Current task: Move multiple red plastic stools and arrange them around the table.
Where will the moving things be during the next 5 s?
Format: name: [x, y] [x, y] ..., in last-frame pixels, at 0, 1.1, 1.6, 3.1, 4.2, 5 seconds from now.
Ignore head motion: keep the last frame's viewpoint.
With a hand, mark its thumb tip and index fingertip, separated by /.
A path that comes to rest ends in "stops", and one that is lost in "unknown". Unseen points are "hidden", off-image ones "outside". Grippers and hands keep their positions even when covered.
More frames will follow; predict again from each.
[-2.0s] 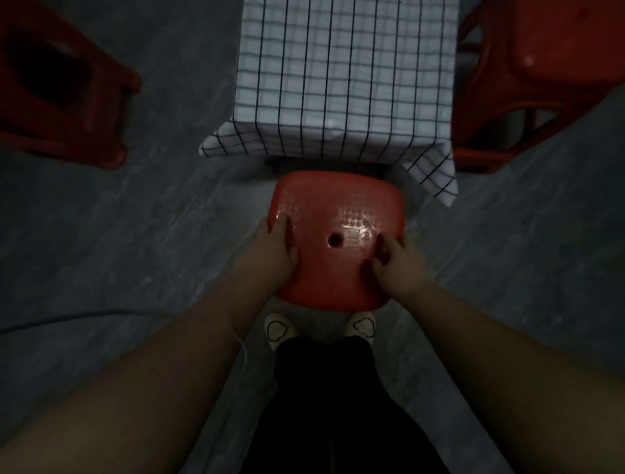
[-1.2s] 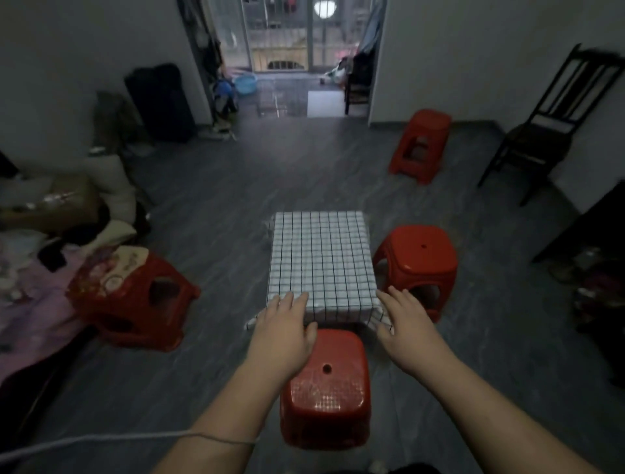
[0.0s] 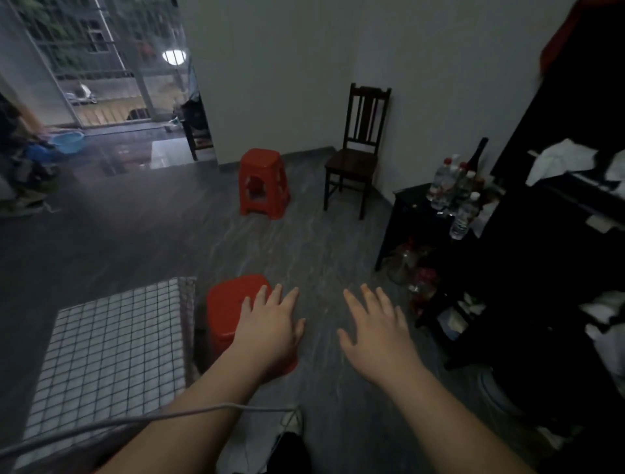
plain red plastic stool: [264, 182] [264, 182] [264, 182] [264, 182] [247, 164] [169, 108]
left hand: [305, 315]/[296, 281] [313, 141]/[305, 130] [302, 117]/[294, 110] [256, 130]/[249, 132] [237, 146]/[224, 149] [164, 86]/[149, 85]
right hand: [337, 324]/[348, 282] [334, 139]/[336, 124] [320, 111]/[319, 100] [264, 122]/[261, 121] [243, 136]/[241, 130] [171, 80]/[162, 71]

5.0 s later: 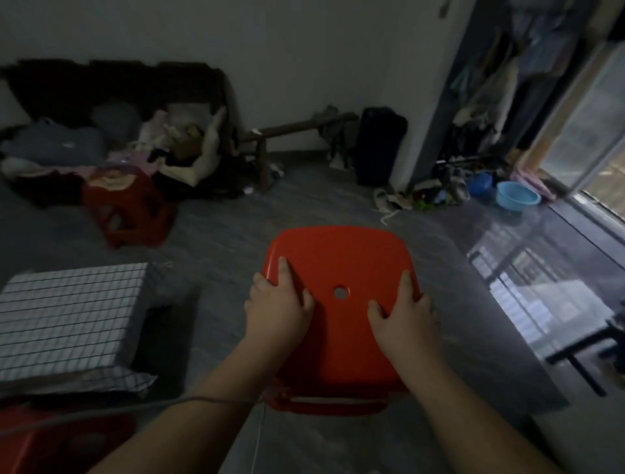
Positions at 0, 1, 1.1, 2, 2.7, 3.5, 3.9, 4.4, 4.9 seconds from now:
plain red plastic stool: [340, 308] [286, 211] [274, 209] [177, 236] [194, 297] [202, 328] stops
left hand: [307, 289]/[277, 256] [272, 153]/[243, 148] [255, 151]/[226, 147] [149, 179]/[119, 188] [176, 251]/[150, 269] [184, 305]/[163, 317] [156, 263]/[138, 276] [120, 197]/[90, 202] [146, 140]/[124, 138]
right hand: [372, 298]/[414, 268] [303, 148]/[317, 131] [285, 145]/[298, 129] [171, 165]/[166, 152] [180, 233]/[167, 225] [190, 279]/[177, 273] [167, 246]/[151, 246] [133, 176]/[111, 173] [160, 130]/[146, 122]

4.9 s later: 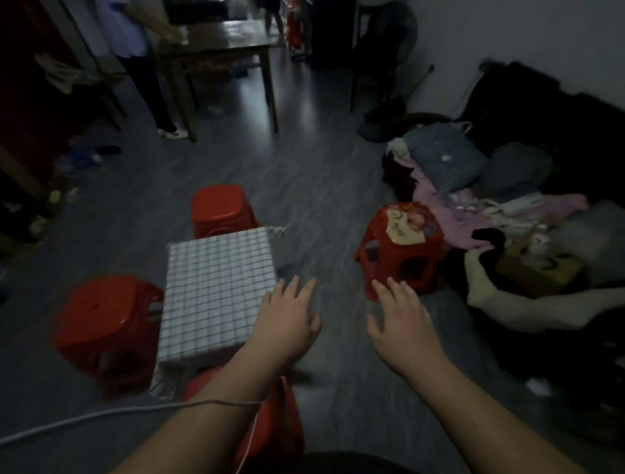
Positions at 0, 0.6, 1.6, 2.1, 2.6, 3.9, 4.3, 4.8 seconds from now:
red plastic stool with floral printed seat: [402, 248] [402, 248] [402, 248] [402, 246] [403, 240] [360, 126] [342, 134] [342, 194]
left hand: [320, 310]/[312, 274] [455, 243]/[448, 217] [435, 178]/[427, 171] [404, 220]/[389, 213] [401, 216]/[385, 208] [369, 99]/[345, 95] [359, 109]/[340, 106] [360, 176]/[350, 190]
right hand: [369, 314]/[379, 279] [490, 246]/[499, 222] [461, 174]/[459, 169] [423, 215]/[427, 206] [415, 212]/[424, 202] [382, 96]/[380, 79] [362, 101]/[346, 84] [356, 158]/[328, 146]

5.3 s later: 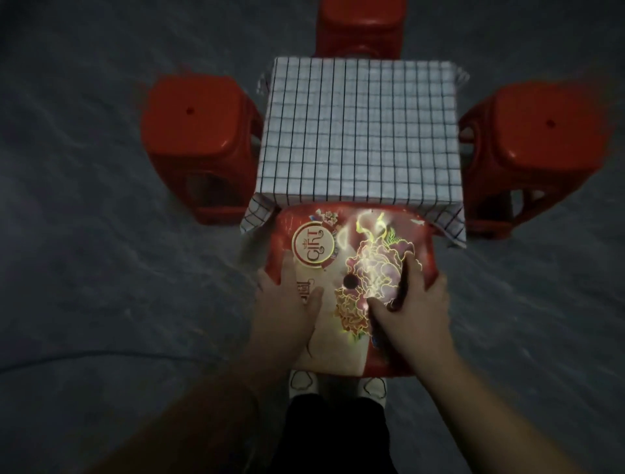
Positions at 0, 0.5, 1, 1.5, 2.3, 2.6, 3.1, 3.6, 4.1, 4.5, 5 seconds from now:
red plastic stool with floral printed seat: [350, 286] [352, 280] [349, 276] [350, 303] [344, 365] [344, 363] [348, 369] stops
left hand: [320, 283]/[284, 248] [333, 290]/[307, 254] [329, 312]/[304, 266] [329, 348]/[302, 301] [319, 435]/[291, 382] [319, 434]/[293, 382] [303, 464]/[282, 403] outside unknown
right hand: [367, 295]/[413, 249] [365, 287]/[396, 256] [368, 307]/[399, 264] [368, 344]/[401, 302] [368, 433]/[399, 382] [365, 432]/[396, 383] outside/[440, 425] unknown

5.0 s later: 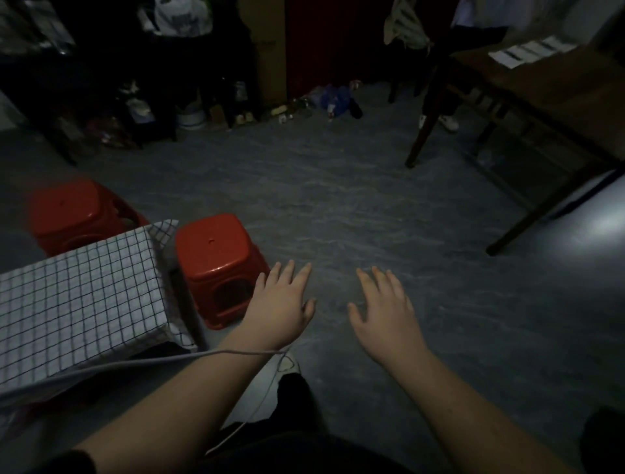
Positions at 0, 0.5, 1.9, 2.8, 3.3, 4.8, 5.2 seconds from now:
plain red plastic stool: [220, 266] [220, 266] [220, 266] [216, 254] [244, 244] [259, 246] [259, 246]
left hand: [315, 296]/[308, 258] [293, 193]/[287, 170] [211, 198]/[190, 209] [235, 243]/[219, 261] [262, 232]/[250, 249] [220, 130]/[197, 139] outside
right hand: [350, 300]/[362, 264] [313, 180]/[320, 159] [211, 175]/[195, 178] [227, 225]/[201, 220] [256, 217]/[232, 213] [218, 102]/[190, 103] outside

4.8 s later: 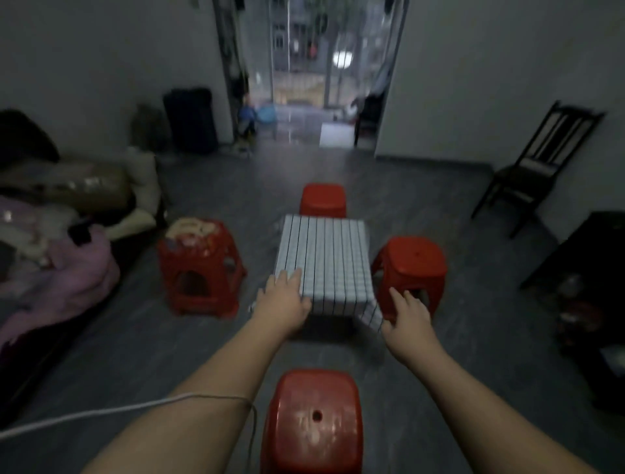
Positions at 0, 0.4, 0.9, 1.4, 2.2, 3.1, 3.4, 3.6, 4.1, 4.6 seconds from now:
left hand: [308, 294]/[296, 265] [395, 150]/[379, 112] outside/[618, 16] outside outside [588, 50]/[577, 35] [519, 38]/[508, 24] [485, 34]/[472, 24] [436, 54]/[422, 44] [434, 115]/[421, 111]
right hand: [384, 321]/[393, 291] [502, 145]/[527, 107] outside outside outside [618, 52]/[621, 39] [547, 39]/[546, 26] [507, 37]/[503, 24] [446, 51]/[435, 38] [432, 104]/[415, 97]

